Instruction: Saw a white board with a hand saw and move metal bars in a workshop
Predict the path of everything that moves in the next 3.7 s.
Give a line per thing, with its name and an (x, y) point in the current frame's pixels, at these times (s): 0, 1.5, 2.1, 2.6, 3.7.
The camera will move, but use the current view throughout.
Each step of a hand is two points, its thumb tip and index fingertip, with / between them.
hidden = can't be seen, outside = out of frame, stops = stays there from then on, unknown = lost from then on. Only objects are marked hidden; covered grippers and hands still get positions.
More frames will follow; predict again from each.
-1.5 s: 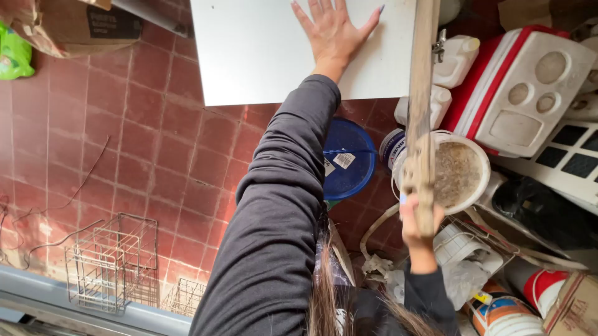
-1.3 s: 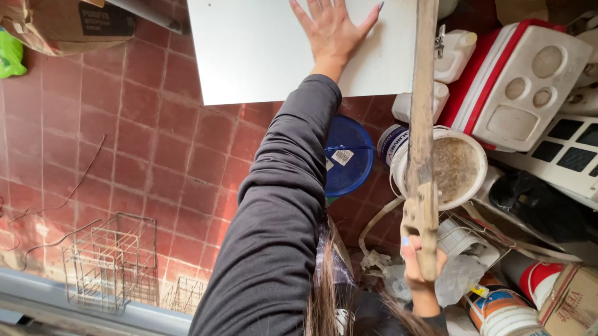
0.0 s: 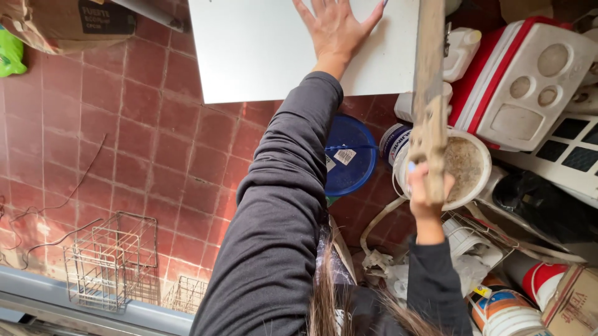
hand saw with wooden handle: (429, 70) (427, 70) (428, 89) (420, 105) (424, 81)
right hand: (420, 159)/(422, 161) (416, 170)/(413, 180) (421, 190)/(420, 199) (414, 203)/(415, 209) (417, 189)/(417, 192)

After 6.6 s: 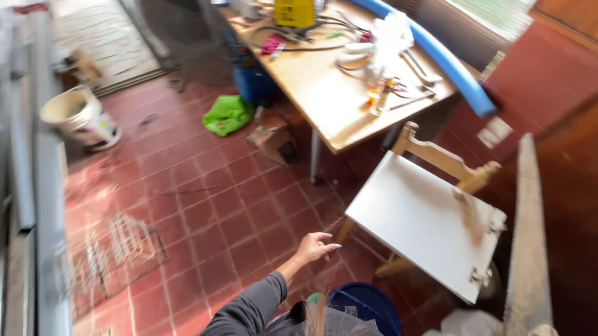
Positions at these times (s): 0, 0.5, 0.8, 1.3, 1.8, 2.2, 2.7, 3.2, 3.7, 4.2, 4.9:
hand saw with wooden handle: hidden hidden hidden (423, 314) (423, 302) (402, 296) (393, 289) (403, 298) (505, 302) (477, 271) (469, 274)
left hand: (341, 248)/(335, 237) (366, 293)/(363, 281) (386, 332)/(392, 319) (407, 316)/(410, 291) outside (401, 330)/(386, 333) (382, 314)/(377, 318) (384, 304)/(392, 298) (410, 244)/(422, 234) (377, 225)/(383, 223) (378, 236)/(381, 231)

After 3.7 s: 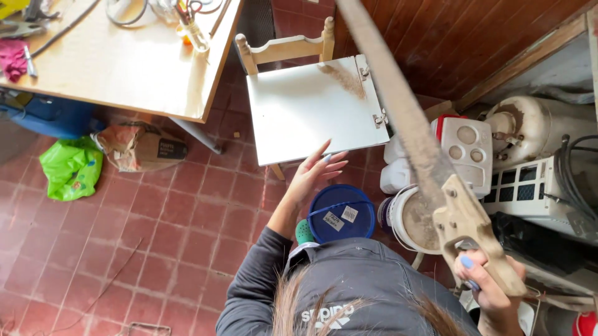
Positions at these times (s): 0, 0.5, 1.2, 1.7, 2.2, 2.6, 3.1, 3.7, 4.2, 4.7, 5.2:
hand saw with wooden handle: (418, 140) (386, 132) (382, 135) (389, 134) (380, 104) (367, 72) (379, 115) (381, 128) (384, 134) stops
left hand: (327, 160)/(330, 139) (293, 161)/(297, 152) (303, 163)/(302, 155) (310, 109)/(290, 108) (326, 104)/(301, 99) stops
right hand: (467, 262)/(468, 266) (408, 208)/(405, 222) (397, 198)/(399, 214) (409, 204)/(408, 215) (397, 160)/(400, 170) (374, 120)/(378, 127) (398, 176)/(399, 178) (401, 190)/(402, 196) (401, 194)/(401, 198) (408, 191)/(409, 191) (403, 191)/(405, 190)

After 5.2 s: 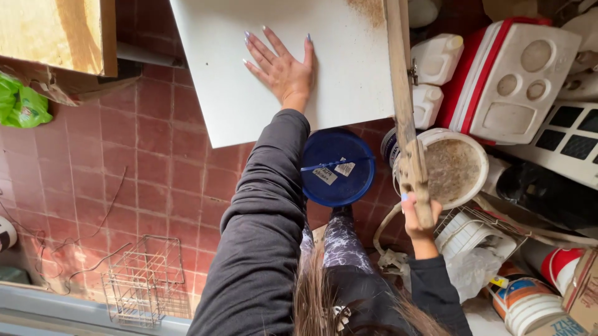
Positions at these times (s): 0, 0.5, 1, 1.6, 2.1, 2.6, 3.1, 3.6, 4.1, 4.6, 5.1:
hand saw with wooden handle: (403, 98) (403, 118) (405, 111) (407, 118) (403, 120) (407, 104) (401, 113) (405, 116) (406, 106) (405, 118) (406, 111)
right hand: (412, 194)/(414, 194) (407, 211)/(409, 210) (410, 208)/(409, 209) (412, 210)/(408, 210) (404, 207)/(404, 215) (412, 201)/(407, 201) (404, 203)/(406, 209) (403, 214)/(403, 220) (410, 201)/(415, 195) (403, 214)/(401, 219) (406, 204)/(401, 207)

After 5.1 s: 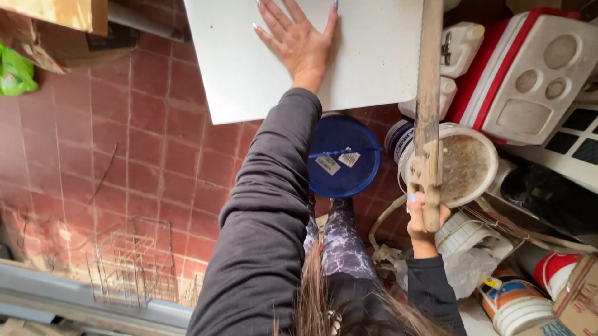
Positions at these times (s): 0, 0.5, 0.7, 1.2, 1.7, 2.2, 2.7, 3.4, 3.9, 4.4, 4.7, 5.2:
hand saw with wooden handle: (428, 95) (427, 108) (431, 94) (425, 103) (432, 96) (434, 88) (429, 98) (433, 81) (430, 88) (430, 71) (428, 80) (430, 68)
right hand: (420, 197)/(414, 200) (418, 215)/(412, 220) (428, 193)/(420, 205) (422, 203)/(417, 213) (426, 202)/(417, 199) (426, 188)/(420, 197) (423, 203)/(419, 208) (425, 182)/(422, 189) (423, 197)/(421, 203) (433, 173)/(425, 183) (420, 189)/(414, 200) (431, 171)/(427, 167)

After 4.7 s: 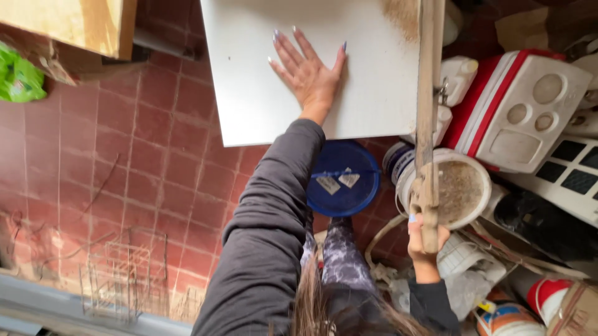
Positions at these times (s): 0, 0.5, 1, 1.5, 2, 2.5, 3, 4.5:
hand saw with wooden handle: (425, 117) (428, 106) (431, 94) (429, 104) (427, 112) (426, 109) (430, 100) (428, 110)
right hand: (416, 218)/(411, 228) (427, 201)/(423, 196) (434, 185)/(423, 197) (428, 197)/(419, 207) (425, 207)/(419, 215) (418, 202)/(415, 211) (421, 201)/(421, 202) (424, 202)/(420, 205)

